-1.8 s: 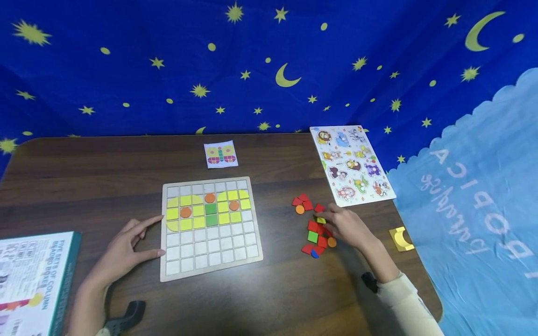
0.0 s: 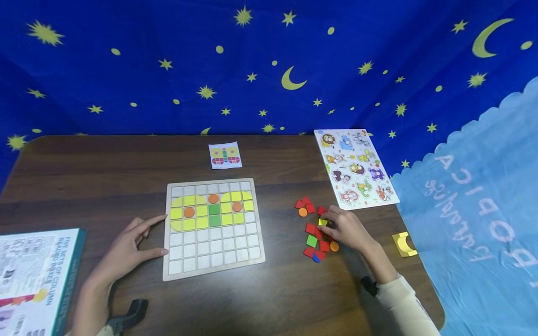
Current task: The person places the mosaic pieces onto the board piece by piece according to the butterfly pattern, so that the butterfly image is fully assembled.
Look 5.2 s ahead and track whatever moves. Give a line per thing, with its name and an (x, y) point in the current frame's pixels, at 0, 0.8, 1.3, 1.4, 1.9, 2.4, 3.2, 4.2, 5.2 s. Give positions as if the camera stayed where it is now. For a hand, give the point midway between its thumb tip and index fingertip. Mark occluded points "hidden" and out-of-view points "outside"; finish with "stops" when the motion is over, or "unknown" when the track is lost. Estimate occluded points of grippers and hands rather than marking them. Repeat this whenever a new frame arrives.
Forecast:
yellow quarter-circle tile: (323, 222) (277, 218) (255, 215) (253, 215) stops
right hand: (317, 225) (272, 220) (250, 218) (248, 218) (242, 218) (245, 219) (294, 208) (307, 200) (311, 201)

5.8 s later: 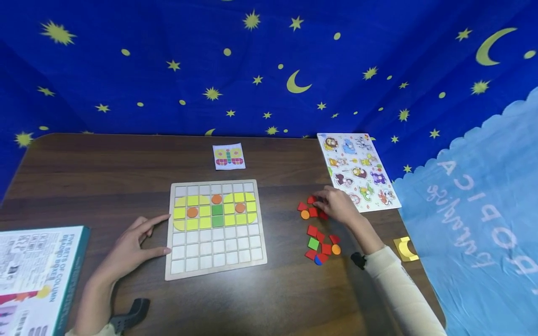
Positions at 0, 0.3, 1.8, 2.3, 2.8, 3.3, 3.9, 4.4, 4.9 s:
red quarter-circle tile: (312, 200) (311, 200) (197, 233) (177, 237) stops
right hand: (312, 200) (311, 202) (199, 235) (181, 238) (178, 235) (191, 236) (260, 228) (307, 229) (308, 231)

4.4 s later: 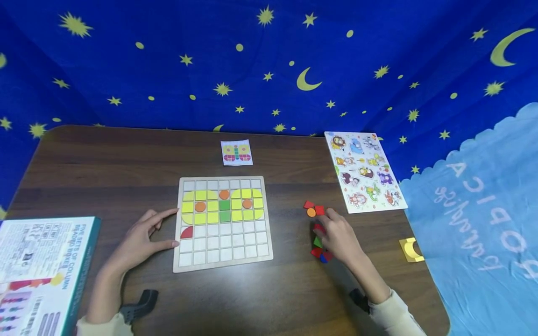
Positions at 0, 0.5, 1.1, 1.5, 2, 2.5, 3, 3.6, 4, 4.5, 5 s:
red square tile: (317, 228) (317, 227) (290, 220) (250, 226) (211, 229) (201, 231) stops
right hand: (314, 227) (315, 229) (288, 223) (248, 227) (209, 233) (198, 233) (197, 230) (228, 227) (283, 217) (323, 216) (329, 216)

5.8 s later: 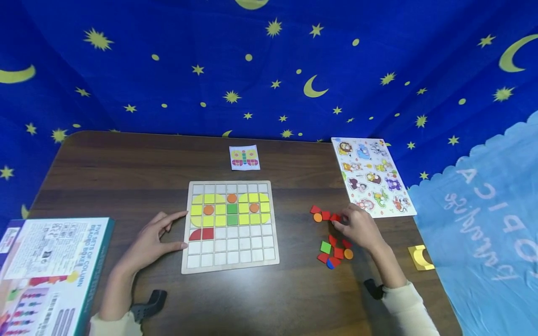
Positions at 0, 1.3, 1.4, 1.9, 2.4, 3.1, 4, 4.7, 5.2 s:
red square tile: (335, 218) (236, 231) (232, 232) (220, 231) stops
green square tile: (325, 247) (325, 247) (325, 247) (325, 247) (325, 247) hidden (326, 245) (304, 236) (266, 233)
right hand: (334, 223) (234, 234) (229, 235) (218, 232) (220, 235) (296, 238) (325, 247) (303, 239) (264, 236)

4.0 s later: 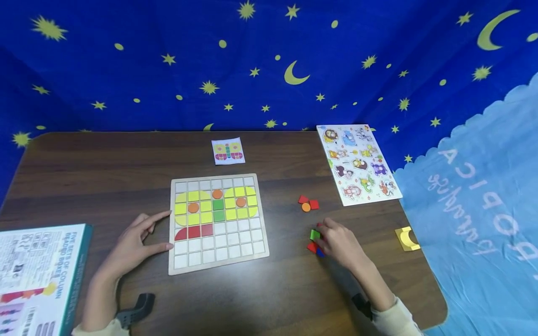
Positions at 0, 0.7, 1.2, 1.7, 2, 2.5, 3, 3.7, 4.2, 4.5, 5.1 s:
green square tile: (315, 235) (292, 228) (254, 228) (223, 227) stops
red square tile: (314, 204) (314, 204) (314, 204) (314, 204) (314, 204) (314, 204) (314, 204) (315, 204) (317, 209) (308, 210) (268, 217)
right hand: (314, 237) (292, 231) (252, 231) (222, 231) (219, 230) (222, 230) (277, 214) (314, 207) (318, 211) (309, 214) (269, 220)

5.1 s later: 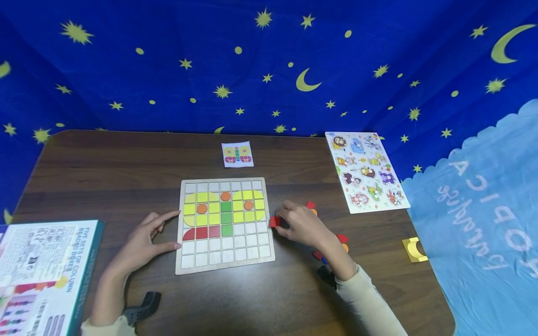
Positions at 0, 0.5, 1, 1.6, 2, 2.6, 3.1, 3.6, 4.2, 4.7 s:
red square tile: (275, 221) (243, 228) stops
red square tile: (334, 247) (334, 247) (334, 247) (334, 247) (334, 247) (334, 247) (334, 245) (328, 239) (285, 233) (259, 229)
right hand: (275, 224) (244, 230) (238, 229) (253, 230) (303, 236) (336, 247) (335, 248) (330, 244) (285, 235) (259, 231)

